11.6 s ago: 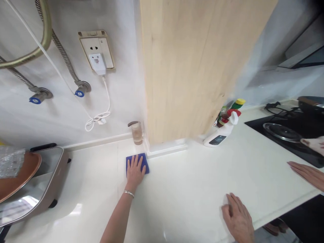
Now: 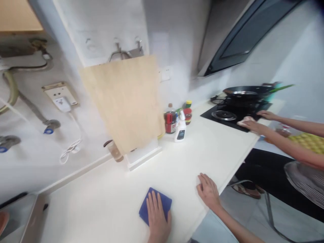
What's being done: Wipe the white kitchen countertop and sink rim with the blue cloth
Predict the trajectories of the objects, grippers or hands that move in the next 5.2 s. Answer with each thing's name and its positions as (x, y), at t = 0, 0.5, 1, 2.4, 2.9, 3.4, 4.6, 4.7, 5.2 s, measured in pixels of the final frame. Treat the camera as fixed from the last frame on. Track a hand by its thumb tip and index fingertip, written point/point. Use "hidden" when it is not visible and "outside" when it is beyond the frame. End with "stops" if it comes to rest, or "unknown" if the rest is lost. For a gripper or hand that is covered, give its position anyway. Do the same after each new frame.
blue cloth: (155, 207) (167, 198) (180, 185) (185, 159) (167, 145) (169, 146) (223, 165) (223, 162) (184, 158)
left hand: (165, 211)/(158, 195) (177, 201)/(171, 185) (172, 195)/(169, 181) unknown
right hand: (200, 186)/(198, 177) (201, 184)/(198, 174) (201, 183)/(197, 174) (179, 163)/(180, 153) (162, 147)/(163, 141) (165, 148)/(165, 142) (219, 168)/(217, 159) (216, 163)/(218, 155) (178, 159)/(181, 152)

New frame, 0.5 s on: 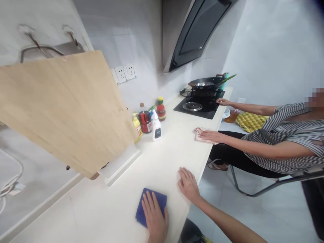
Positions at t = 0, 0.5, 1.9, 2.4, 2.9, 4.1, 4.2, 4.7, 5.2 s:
blue cloth: (151, 208) (163, 190) (166, 158) (147, 147) (149, 147) (198, 155) (197, 153) (164, 157) (129, 186)
left hand: (162, 206)/(154, 193) (156, 204)/(151, 189) unknown
right hand: (182, 181)/(178, 171) (181, 180)/(177, 171) (160, 163)/(159, 153) (142, 150)/(142, 144) (145, 151)/(144, 145) (195, 159)/(193, 151) (192, 155)/(193, 147) (158, 160)/(161, 152) (123, 197)/(123, 182)

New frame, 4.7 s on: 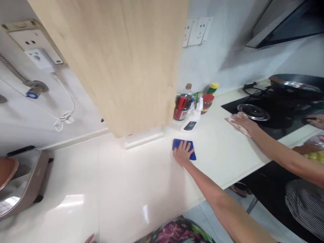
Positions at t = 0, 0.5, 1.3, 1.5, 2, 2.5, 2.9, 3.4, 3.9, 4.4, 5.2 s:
blue cloth: (184, 149) (141, 156) (162, 198) (177, 197) (124, 228) (84, 228) (83, 185) (104, 151) (116, 163) (135, 190) (171, 168)
right hand: (177, 149)/(183, 142) (134, 161)/(138, 150) (167, 209)/(157, 196) (179, 203)/(172, 188) (134, 241)/(119, 233) (94, 238)/(79, 232) (87, 193)/(80, 185) (106, 156)/(104, 149) (117, 168)/(114, 159) (138, 194)/(131, 183) (169, 169)/(169, 157)

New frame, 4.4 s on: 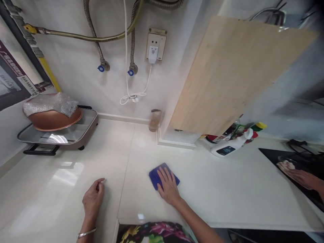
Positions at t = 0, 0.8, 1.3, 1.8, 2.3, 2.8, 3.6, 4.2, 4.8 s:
blue cloth: (164, 177) (198, 177) (196, 159) (179, 156) (143, 160) (141, 165) (140, 163) (140, 137) (140, 128)
left hand: (100, 183)/(103, 180) (101, 183)/(103, 181) (101, 183)/(102, 181) (101, 184)/(102, 182) (101, 184)/(103, 182) (123, 172)/(125, 168) (149, 162)/(145, 153) (148, 138)/(146, 131) (147, 130)/(147, 125)
right hand: (160, 184)/(158, 171) (193, 177)/(195, 168) (191, 159)/(194, 153) (172, 154)/(179, 149) (135, 167)/(138, 154) (178, 195)/(173, 189) (195, 205)/(192, 197) unknown

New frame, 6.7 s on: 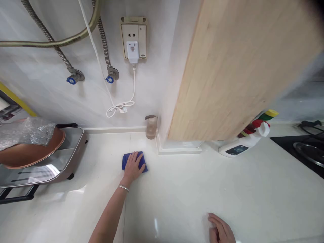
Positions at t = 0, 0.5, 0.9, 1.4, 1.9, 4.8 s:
blue cloth: (134, 162) (134, 143) (132, 137) (143, 160) (195, 195) (217, 162)
left hand: (144, 164)/(142, 154) (142, 144)/(140, 136) (140, 138)/(138, 132) (152, 162)/(148, 152) (207, 209)/(207, 191) unknown

